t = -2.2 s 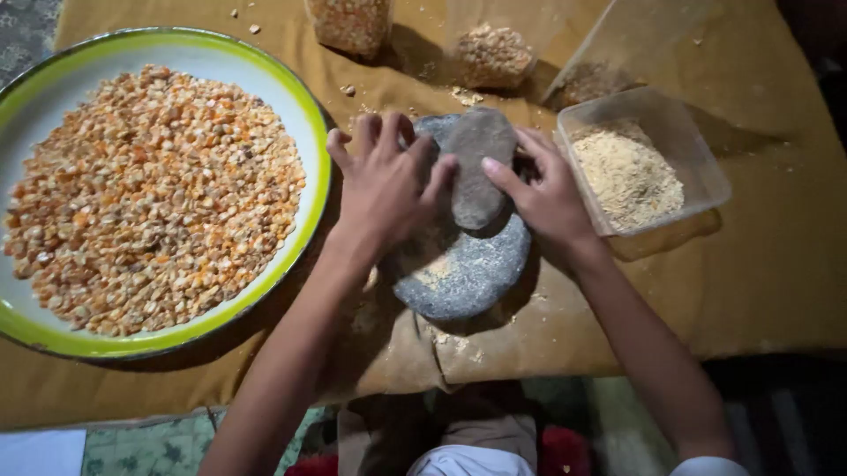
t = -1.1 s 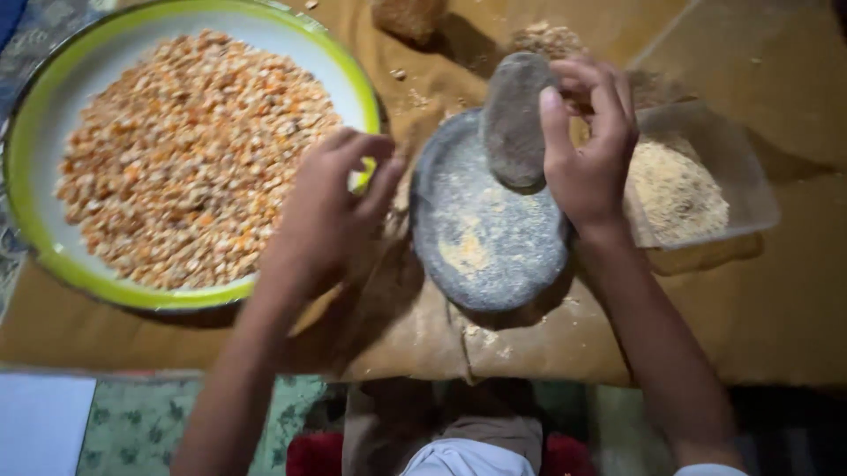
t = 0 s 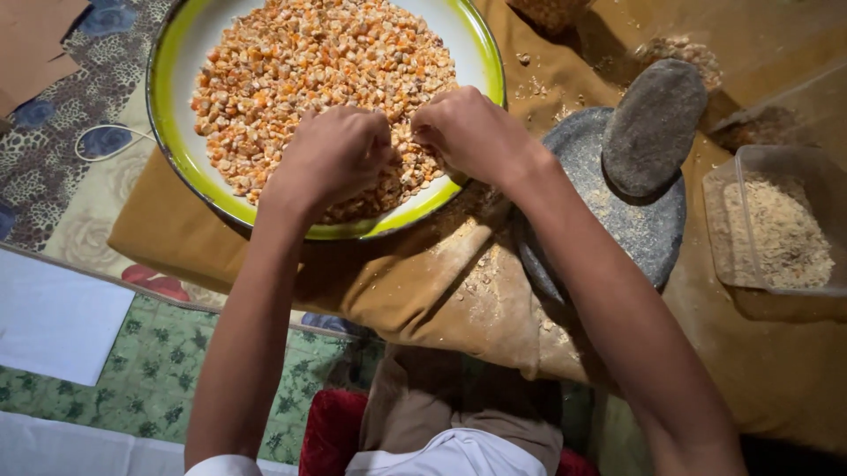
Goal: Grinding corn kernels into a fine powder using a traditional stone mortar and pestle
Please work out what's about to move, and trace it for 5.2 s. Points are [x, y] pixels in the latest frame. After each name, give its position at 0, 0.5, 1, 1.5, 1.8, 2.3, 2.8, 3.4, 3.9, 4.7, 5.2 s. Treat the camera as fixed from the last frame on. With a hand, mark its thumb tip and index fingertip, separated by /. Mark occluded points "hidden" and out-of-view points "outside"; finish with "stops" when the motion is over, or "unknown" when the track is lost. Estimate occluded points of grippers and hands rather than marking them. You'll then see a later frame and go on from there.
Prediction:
oval grey stone pestle: [654, 128] [654, 128] [654, 128] [654, 128] [654, 128] [654, 128] [654, 128] [654, 128] [654, 128] [655, 132] [694, 157]
pinch of corn kernels: hidden hidden [433, 125] [642, 207] [628, 215] [631, 217] hidden hidden hidden [640, 210] [640, 210]
left hand: [379, 151]/[381, 157] [398, 150]/[406, 143] [401, 134]/[402, 138] [594, 211]/[603, 206] [587, 218]/[596, 216] [578, 221]/[582, 217] [416, 149]/[429, 135] [391, 153]/[406, 148] [499, 189]/[543, 188] [603, 125]/[605, 105] [568, 125]/[596, 111]
right hand: [433, 136]/[426, 143] [428, 138]/[412, 119] [434, 137]/[426, 121] [630, 222]/[620, 199] [611, 230]/[605, 204] [608, 236]/[605, 217] [505, 163]/[496, 161] [420, 152]/[423, 145] [563, 178]/[560, 173] [667, 75]/[667, 85] [690, 132]/[698, 101]

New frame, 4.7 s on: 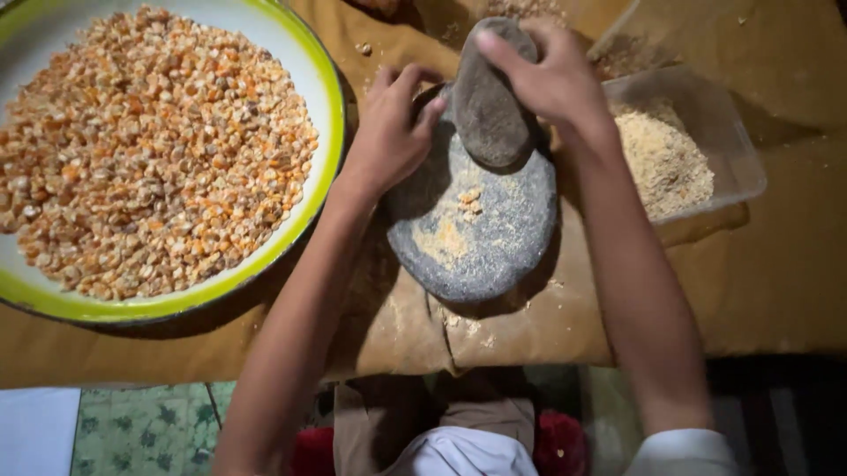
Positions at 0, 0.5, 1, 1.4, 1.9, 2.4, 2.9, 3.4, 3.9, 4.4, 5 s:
oval grey stone pestle: [494, 95] [513, 120] [498, 151] [494, 149] [491, 172] [503, 161] [495, 148] [537, 133] [536, 134] [528, 144] [483, 160]
left hand: [443, 102]/[440, 80] [405, 111]/[433, 88] [414, 118]/[434, 94] [413, 119]/[433, 97] [415, 124]/[433, 98] [423, 133]/[433, 97] stops
right hand: [478, 36]/[494, 43] [497, 96]/[497, 60] [467, 138]/[468, 109] [470, 137]/[474, 97] [460, 161]/[462, 128] [478, 141]/[482, 109] [461, 132]/[467, 100] [520, 86]/[540, 61] [520, 89]/[536, 64] [511, 110]/[522, 81] [453, 145]/[459, 116]

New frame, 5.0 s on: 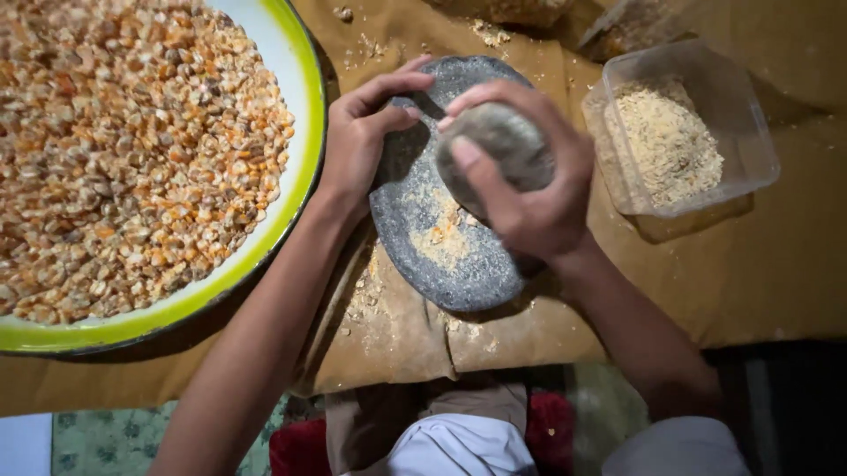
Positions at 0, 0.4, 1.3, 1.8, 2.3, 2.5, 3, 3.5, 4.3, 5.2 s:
oval grey stone pestle: [495, 156] [503, 154] [522, 120] [542, 136] [509, 150] [509, 160] [544, 142] [558, 131] [514, 140] [490, 201]
right hand: [464, 142]/[472, 106] [481, 131]/[489, 92] [524, 65]/[532, 43] [531, 93]/[553, 54] [485, 122]/[498, 87] [478, 147]/[498, 107] [535, 110]/[558, 66] [555, 73]/[583, 36] [496, 108]/[512, 72] [455, 199]/[470, 156]

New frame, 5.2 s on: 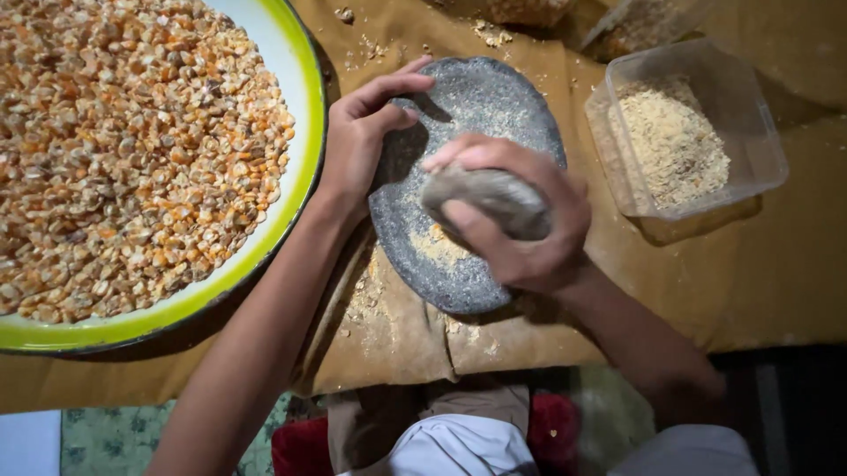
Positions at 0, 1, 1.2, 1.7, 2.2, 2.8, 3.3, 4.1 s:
oval grey stone pestle: [487, 205] [545, 156] [493, 185] [521, 173] [521, 171] [497, 183] [571, 154] [498, 174]
right hand: [452, 202]/[466, 159] [543, 109]/[552, 76] [465, 169]/[478, 125] [512, 235]/[513, 166] [502, 175]/[512, 167] [470, 181]/[479, 138] [554, 140]/[570, 95] [463, 168]/[472, 122]

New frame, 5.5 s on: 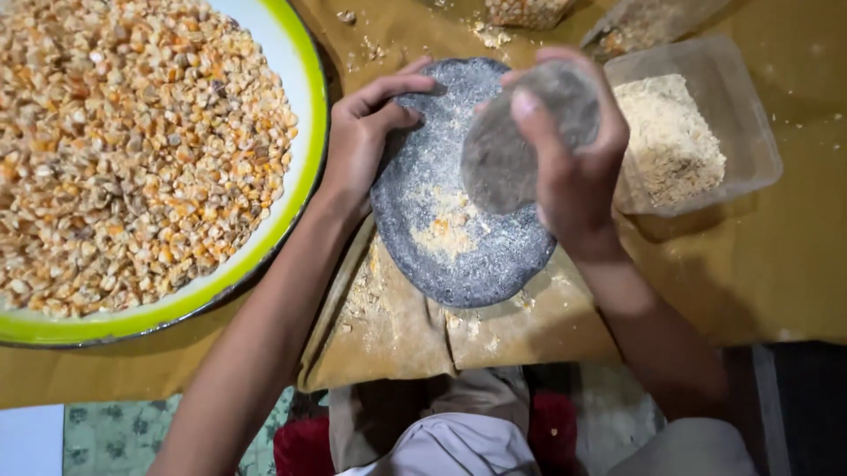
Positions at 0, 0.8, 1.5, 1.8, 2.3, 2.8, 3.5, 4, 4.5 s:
oval grey stone pestle: [527, 138] [490, 190] [520, 147] [504, 130] [506, 148] [498, 146] [540, 132] [553, 139] [514, 137]
right hand: [519, 97]/[528, 64] [458, 184]/[465, 152] [489, 139]/[503, 92] [477, 108]/[487, 71] [478, 136]/[486, 100] [470, 142]/[477, 96] [531, 110]/[549, 66] [550, 127]/[582, 81] [489, 122]/[498, 78]

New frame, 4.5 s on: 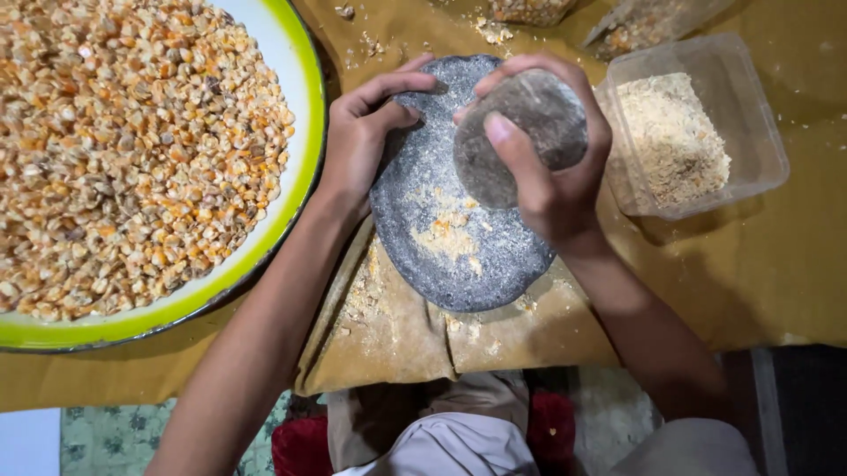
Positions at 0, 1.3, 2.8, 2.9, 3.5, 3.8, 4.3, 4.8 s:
oval grey stone pestle: [519, 138] [534, 153] [515, 171] [472, 192] [484, 175] [498, 188] [481, 187] [480, 170]
right hand: [493, 122]/[503, 76] [519, 142]/[540, 92] [498, 162]/[535, 111] [463, 176]/[479, 131] [463, 169]/[472, 124] [461, 186]/[466, 143] [451, 181]/[461, 135] [453, 160]/[468, 109]

